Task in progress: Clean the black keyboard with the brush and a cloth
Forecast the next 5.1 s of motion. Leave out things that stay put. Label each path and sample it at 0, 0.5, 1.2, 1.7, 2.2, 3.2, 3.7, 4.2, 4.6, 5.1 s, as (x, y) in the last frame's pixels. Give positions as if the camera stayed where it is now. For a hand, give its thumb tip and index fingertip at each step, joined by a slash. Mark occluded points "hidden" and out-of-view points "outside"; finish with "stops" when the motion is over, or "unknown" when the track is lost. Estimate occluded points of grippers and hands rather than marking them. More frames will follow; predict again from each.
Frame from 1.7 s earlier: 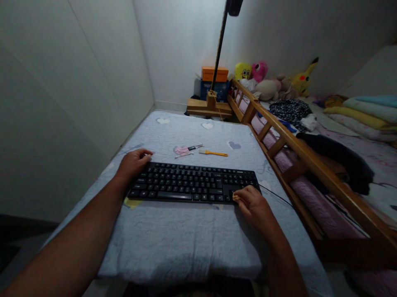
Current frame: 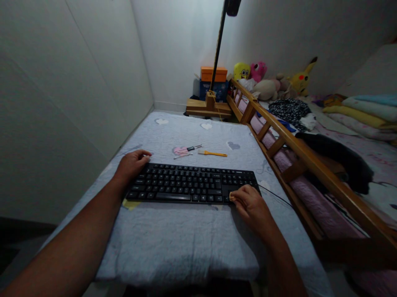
small yellow-orange cloth: (232, 198) (239, 198) (231, 188) (225, 178) (235, 178) (230, 179) (239, 178) (224, 172) (232, 174) (239, 174)
right hand: (236, 199)/(229, 199) (242, 198)/(236, 199) (235, 187)/(229, 190) (227, 177)/(223, 180) (238, 178)/(233, 180) (235, 180)/(228, 181) (242, 180)/(239, 182) (226, 173)/(221, 173) (236, 176)/(230, 175) (241, 175)/(237, 176)

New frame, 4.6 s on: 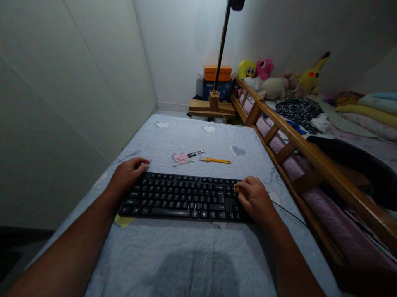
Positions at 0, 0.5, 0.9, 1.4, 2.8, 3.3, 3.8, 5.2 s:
small yellow-orange cloth: (237, 190) (244, 189) (229, 189) (236, 188) (238, 183) (227, 181) (233, 182) (235, 184)
right hand: (241, 192)/(234, 191) (247, 191)/(242, 192) (232, 190)/(225, 188) (240, 191)/(234, 190) (242, 185)/(235, 184) (231, 182)/(226, 182) (237, 184)/(231, 183) (239, 185)/(232, 184)

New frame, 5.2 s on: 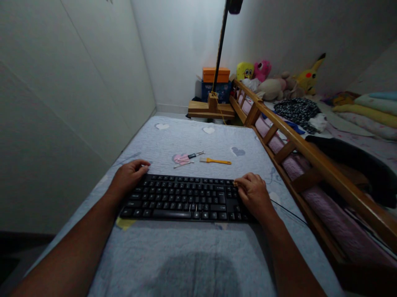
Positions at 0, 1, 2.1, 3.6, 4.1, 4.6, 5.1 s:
right hand: (240, 186)/(233, 184) (231, 186)/(226, 184) (246, 188)/(239, 186) (237, 188)/(230, 186) (243, 190)/(235, 188) (246, 191)/(238, 188) (247, 191)/(240, 189)

